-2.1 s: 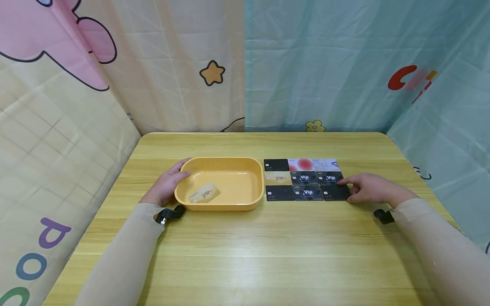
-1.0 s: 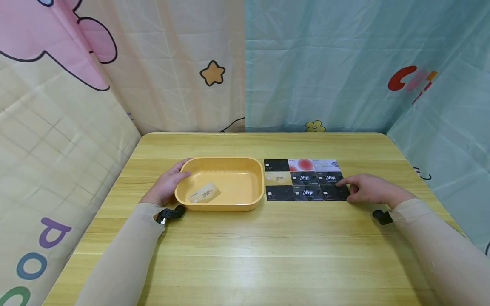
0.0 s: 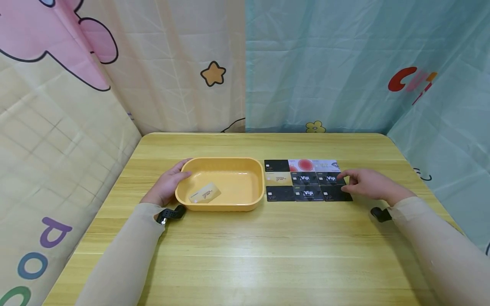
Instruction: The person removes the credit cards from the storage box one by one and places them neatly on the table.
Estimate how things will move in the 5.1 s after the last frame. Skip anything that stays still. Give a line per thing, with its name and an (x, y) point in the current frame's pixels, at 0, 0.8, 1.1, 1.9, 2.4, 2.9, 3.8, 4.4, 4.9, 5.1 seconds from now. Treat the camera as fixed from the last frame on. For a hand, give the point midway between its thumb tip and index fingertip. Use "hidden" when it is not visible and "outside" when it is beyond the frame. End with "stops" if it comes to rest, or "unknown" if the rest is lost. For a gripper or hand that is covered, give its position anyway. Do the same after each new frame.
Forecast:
right hand: (339, 185) (301, 165) (276, 161) (216, 168) (202, 176) (204, 184) (207, 193) stops

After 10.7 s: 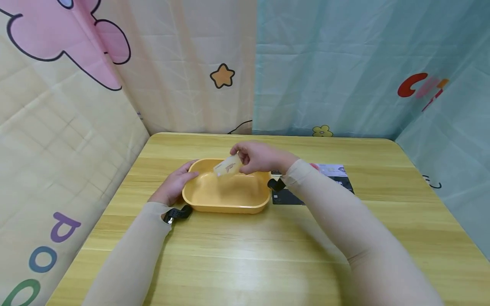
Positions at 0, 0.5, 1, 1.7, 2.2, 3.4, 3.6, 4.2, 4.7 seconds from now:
gold credit card: (228, 167) (271, 147) (282, 148) (281, 154) stops
right hand: (234, 163) (279, 145) (288, 146) (286, 153) (288, 155) (287, 157) (286, 157) (293, 152) (324, 160)

